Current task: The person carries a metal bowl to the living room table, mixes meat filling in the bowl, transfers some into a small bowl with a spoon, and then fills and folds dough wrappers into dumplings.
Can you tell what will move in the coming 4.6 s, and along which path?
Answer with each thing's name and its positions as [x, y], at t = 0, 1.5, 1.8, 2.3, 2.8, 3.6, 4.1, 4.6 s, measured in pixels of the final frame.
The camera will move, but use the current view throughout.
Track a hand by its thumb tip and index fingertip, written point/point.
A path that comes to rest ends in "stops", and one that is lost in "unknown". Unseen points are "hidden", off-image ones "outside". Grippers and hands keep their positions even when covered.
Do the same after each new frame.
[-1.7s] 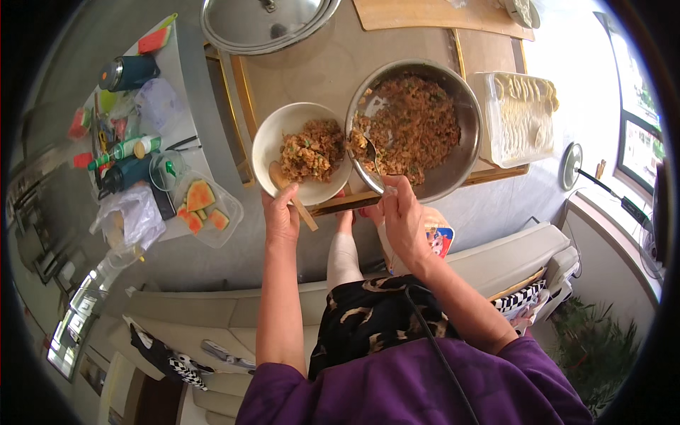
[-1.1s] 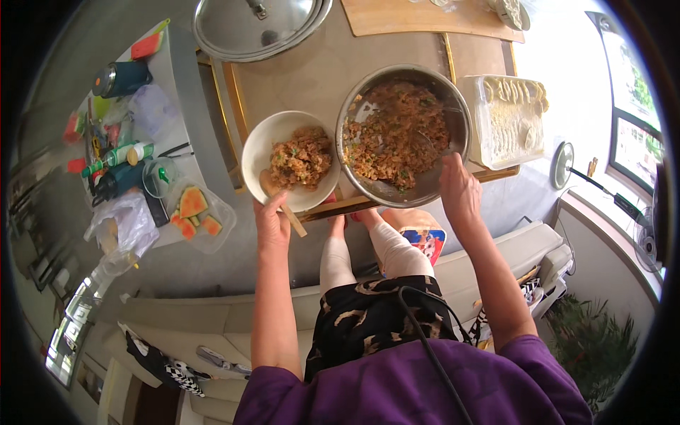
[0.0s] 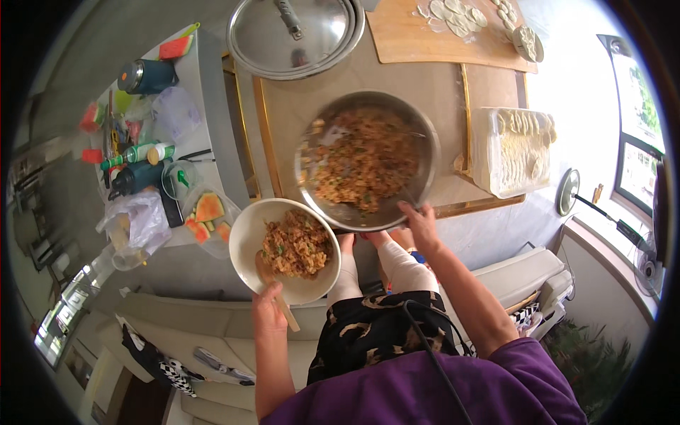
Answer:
white ceramic bowl: [285, 252] [435, 184] [421, 148] [431, 140] [427, 142] [434, 148] stops
large steel mixing bowl: [367, 161] [300, 158] stops
wooden spoon: [275, 289] [409, 229] [396, 187] [401, 174] [399, 178] [404, 161] [423, 183] [423, 183]
left hand: [277, 285]/[266, 265] [412, 216]/[390, 195] [402, 180]/[378, 163] [408, 167]/[382, 147] [401, 172]/[377, 150] [410, 165]/[396, 152] [406, 214]/[414, 205] [418, 219]/[417, 214]
right hand: [401, 203]/[402, 200] [477, 247]/[471, 241] [491, 242]/[486, 237] [492, 243]/[488, 233] [498, 230]/[494, 222] [501, 215]/[503, 207] [500, 211]/[500, 207] [497, 206]/[497, 201]

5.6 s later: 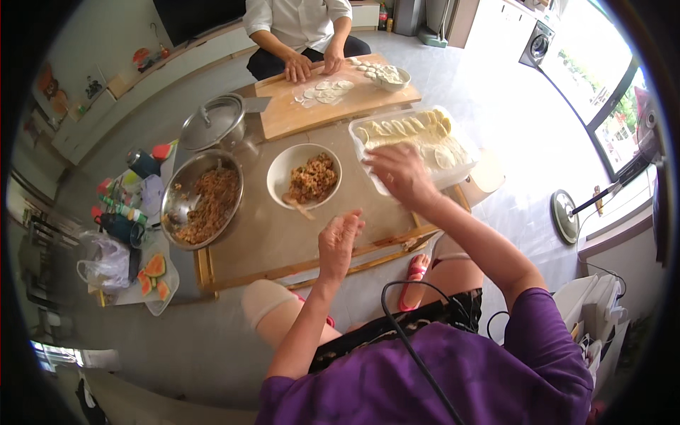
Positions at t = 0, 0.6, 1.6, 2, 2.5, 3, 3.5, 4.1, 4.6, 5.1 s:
round dough wrapper: hidden hidden hidden hidden hidden hidden hidden hidden [358, 228] [276, 233]
left hand: [354, 218]/[358, 212] [377, 231]/[373, 225] [351, 201]/[367, 224] [342, 206]/[360, 205] [343, 205]/[356, 211] [335, 201]/[361, 198] [350, 214]/[342, 196] [359, 223]/[361, 221] [343, 218]/[356, 209] [268, 226]/[271, 220]
right hand: [376, 174]/[369, 164] [393, 74]/[394, 74] [357, 160]/[354, 161] [355, 224]/[347, 209] [358, 236]/[349, 220] [348, 214]/[341, 202] [430, 153]/[417, 146] [455, 136]/[455, 132] [362, 213]/[354, 205] [306, 208]/[303, 202]

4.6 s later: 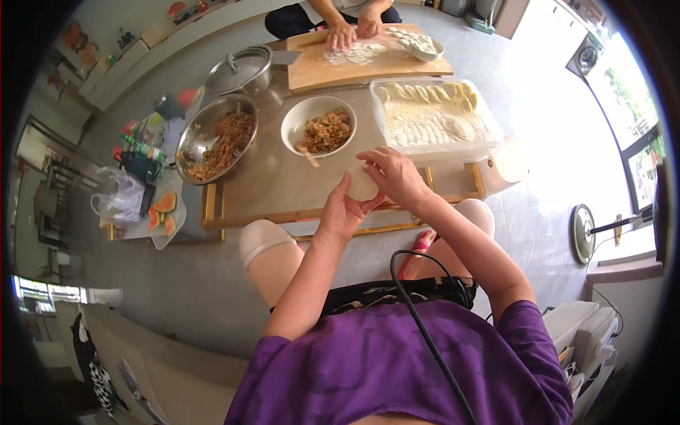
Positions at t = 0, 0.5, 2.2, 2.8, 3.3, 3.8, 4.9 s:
wooden spoon: [308, 155] [305, 149] [326, 151] [333, 141] [322, 139] [310, 149] [316, 151]
round dough wrapper: [361, 184] [282, 179] [298, 169] [287, 167] [305, 150] [308, 147] [293, 166]
left hand: [347, 171]/[363, 165] [274, 170]/[279, 166] [294, 160]/[299, 158] [281, 160]/[287, 157] [288, 145]/[303, 140] [282, 143]/[307, 134] [273, 154]/[289, 154]
right hand: [367, 169]/[362, 160] [313, 157]/[312, 152] [345, 153]/[341, 151] [349, 145]/[345, 146] [341, 148]/[338, 142] [344, 168]/[326, 154] [336, 152]/[333, 151]

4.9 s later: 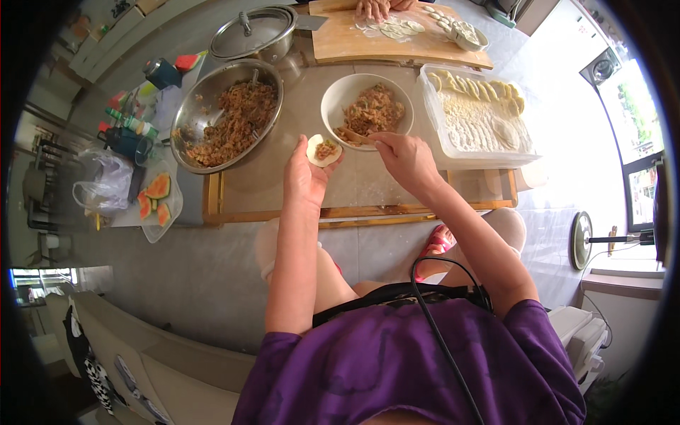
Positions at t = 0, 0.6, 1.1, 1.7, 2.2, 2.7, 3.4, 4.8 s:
wooden spoon: [356, 137] [342, 147] [381, 119] [380, 130] [383, 119] [372, 113] [384, 96] [276, 98]
round dough wrapper: [323, 151] [322, 147] [339, 142] [349, 129] [356, 123] [347, 122] [313, 114] [330, 113]
left hand: [299, 135]/[318, 136] [298, 129]/[321, 130] [315, 126]/[343, 126] [328, 108]/[353, 107] [334, 101]/[363, 107] [328, 104]/[355, 108] [289, 106]/[313, 102] [314, 103]/[327, 101]
right hand: [382, 142]/[375, 139] [379, 172]/[366, 155] [424, 133]/[413, 130] [415, 117]/[407, 118] [417, 110]/[415, 112] [409, 102]/[407, 108] [422, 103]/[420, 101] [263, 72]/[270, 62]

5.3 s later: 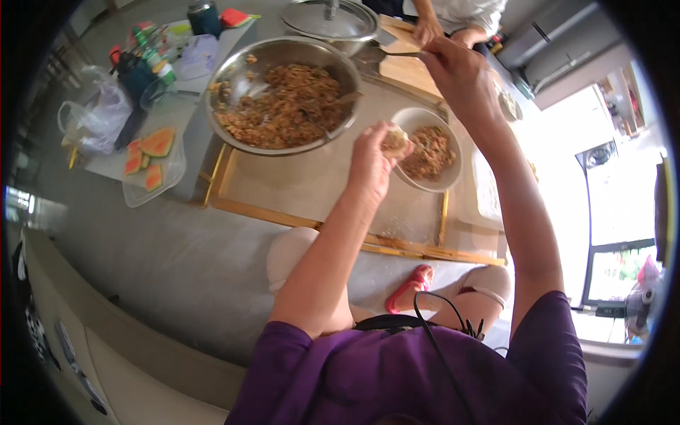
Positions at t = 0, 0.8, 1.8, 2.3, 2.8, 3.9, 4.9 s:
small metal fork: [389, 53] [458, 180] [447, 187] stops
round dough wrapper: [394, 140] [419, 167] [467, 231] [458, 237] [471, 249] hidden [498, 257]
left hand: [380, 122]/[393, 127] [411, 142]/[432, 152] [485, 238]/[483, 227] [477, 247]/[473, 225] [490, 266]/[480, 209] [491, 256]/[495, 231] [508, 259]/[512, 225]
right hand: [427, 55]/[430, 53] [465, 196]/[473, 185] [493, 240]/[490, 227] [485, 245]/[479, 231] [500, 252]/[495, 243] [506, 259]/[501, 246] [514, 274]/[508, 257]

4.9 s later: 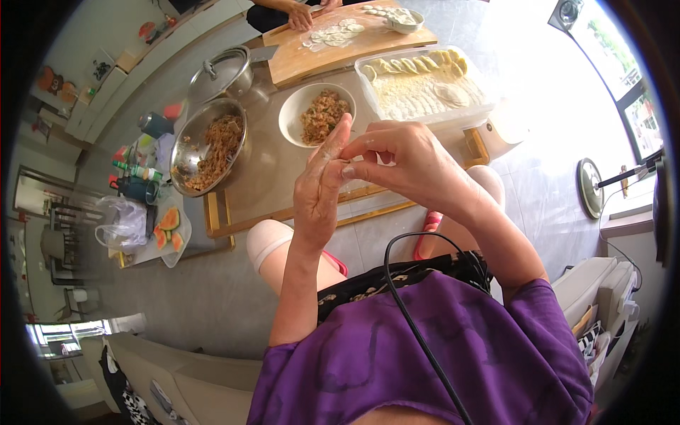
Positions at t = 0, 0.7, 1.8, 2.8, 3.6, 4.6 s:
round dough wrapper: [351, 161] [351, 181] hidden [453, 66] stops
round dough wrapper: hidden hidden hidden hidden [454, 96] [356, 148]
left hand: [337, 159]/[347, 126] [321, 156]/[359, 154] [361, 160]/[372, 157] [312, 180]/[324, 182] [321, 179]/[332, 180] [322, 150]/[353, 148]
right hand: [358, 168]/[353, 156] [346, 159]/[330, 159] [365, 176]/[357, 166] [454, 64]/[453, 66] [444, 91]/[447, 83] [363, 126]/[358, 124]

